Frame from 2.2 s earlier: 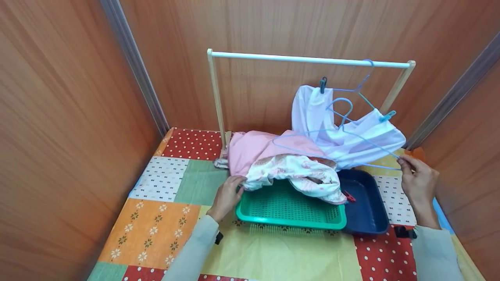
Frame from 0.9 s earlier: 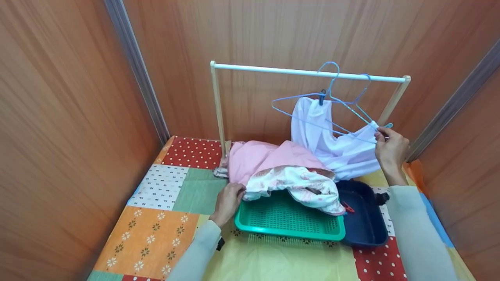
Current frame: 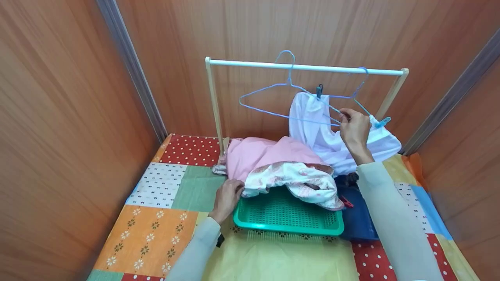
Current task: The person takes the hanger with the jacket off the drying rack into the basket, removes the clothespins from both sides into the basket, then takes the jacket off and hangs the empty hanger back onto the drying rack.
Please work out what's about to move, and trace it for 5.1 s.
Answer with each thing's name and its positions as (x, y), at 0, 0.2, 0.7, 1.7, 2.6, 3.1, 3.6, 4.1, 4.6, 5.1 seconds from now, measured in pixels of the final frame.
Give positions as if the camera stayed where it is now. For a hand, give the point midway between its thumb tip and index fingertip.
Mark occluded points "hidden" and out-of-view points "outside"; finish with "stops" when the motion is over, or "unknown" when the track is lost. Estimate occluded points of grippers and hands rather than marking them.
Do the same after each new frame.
blue wire hanger: (289, 100) (282, 98) (274, 95) (261, 106) stops
left hand: (241, 188) (241, 188) (241, 188) (240, 187) (236, 184) (238, 183) (258, 204) (249, 186) (230, 162) (236, 164)
right hand: (338, 112) (332, 110) (321, 109) (321, 129) (328, 180) (325, 189) (305, 205) (315, 188) (323, 164) (313, 168)

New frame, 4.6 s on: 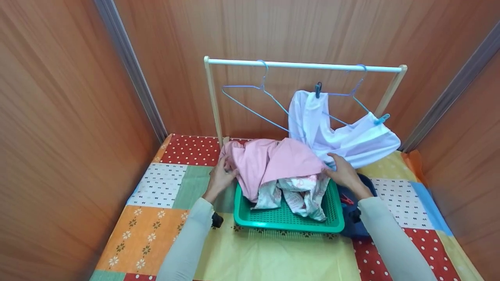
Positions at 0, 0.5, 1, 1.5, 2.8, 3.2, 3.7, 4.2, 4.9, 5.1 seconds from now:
left hand: (230, 161) (236, 163) (255, 162) (272, 197) (228, 172) (228, 168) (244, 162) (275, 198) (257, 167) (251, 156)
right hand: (323, 161) (313, 166) (304, 169) (292, 206) (305, 159) (306, 162) (301, 161) (294, 185) (298, 173) (297, 162)

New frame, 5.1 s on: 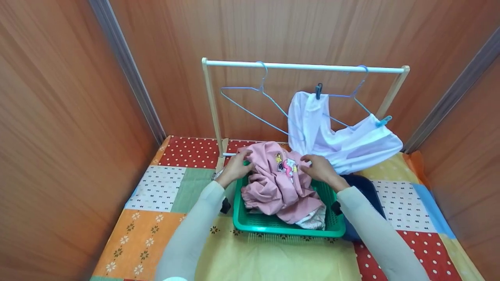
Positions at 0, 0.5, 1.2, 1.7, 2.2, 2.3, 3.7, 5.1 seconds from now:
pink jacket with floral lining: (279, 183) (279, 184) (279, 184) (282, 183) (273, 182) (272, 184) (273, 187) (283, 200)
left hand: (250, 159) (248, 153) (251, 155) (258, 150) (265, 194) (263, 201) (237, 168) (274, 217)
right hand: (297, 165) (293, 164) (294, 161) (301, 160) (295, 196) (295, 204) (285, 165) (292, 217)

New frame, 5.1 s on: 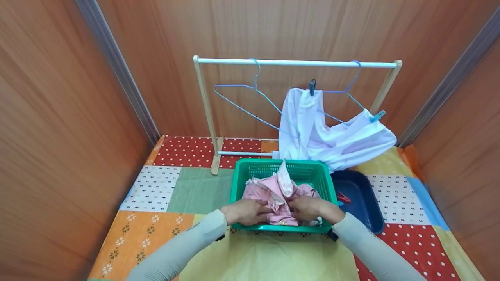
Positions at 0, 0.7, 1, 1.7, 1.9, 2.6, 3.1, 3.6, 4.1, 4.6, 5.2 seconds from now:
left hand: (270, 215) (264, 224) (260, 223) (265, 203) (257, 195) (230, 192) (229, 197) stops
right hand: (288, 214) (291, 220) (293, 221) (287, 209) (288, 200) (313, 169) (345, 148) (374, 132) (380, 125) (373, 124) (368, 127)

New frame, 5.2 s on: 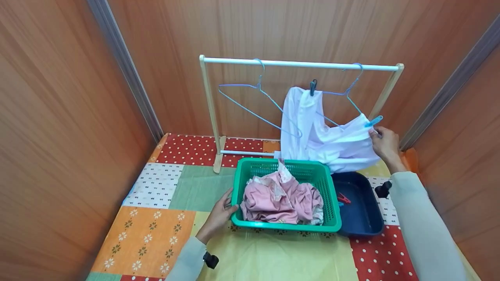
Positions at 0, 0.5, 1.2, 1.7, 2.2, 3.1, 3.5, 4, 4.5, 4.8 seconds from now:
white garment: (328, 138) (326, 135) (323, 134) (317, 141) (312, 147) (310, 151) (302, 149) (292, 147) (287, 146) (285, 147)
blue wire hanger: (344, 104) (340, 100) (335, 97) (326, 112) (319, 128) (303, 150) (293, 147) (291, 143) stops
turquoise clothespin: (373, 122) (371, 117) (369, 114) (363, 127) (353, 144) (338, 161) (332, 157) (333, 152) (336, 149) (341, 149)
dark green clothespin: (312, 87) (308, 85) (302, 82) (294, 98) (287, 117) (273, 142) (258, 142) (252, 135) (247, 132) (246, 134)
right hand: (369, 129) (366, 125) (364, 122) (358, 136) (350, 151) (338, 167) (330, 163) (330, 156) (333, 153) (336, 153)

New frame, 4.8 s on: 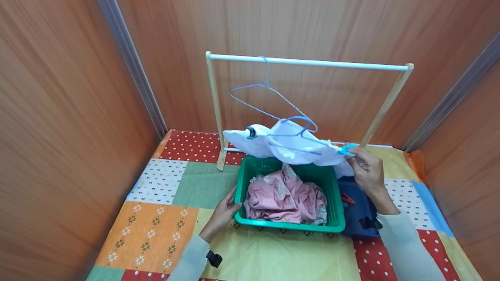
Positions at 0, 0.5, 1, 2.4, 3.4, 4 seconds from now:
white garment: (290, 146) (285, 161) (284, 167) stops
blue wire hanger: (299, 140) (294, 160) (286, 171) (287, 181) stops
turquoise clothespin: (347, 149) (336, 164) (324, 175) (325, 185) stops
dark green clothespin: (251, 132) (251, 157) (246, 171) (251, 181) stops
left hand: (235, 194) (235, 194) (234, 196) (217, 184) (238, 189) (238, 190)
right hand: (342, 154) (331, 170) (323, 185) (323, 194) (328, 183) (324, 183)

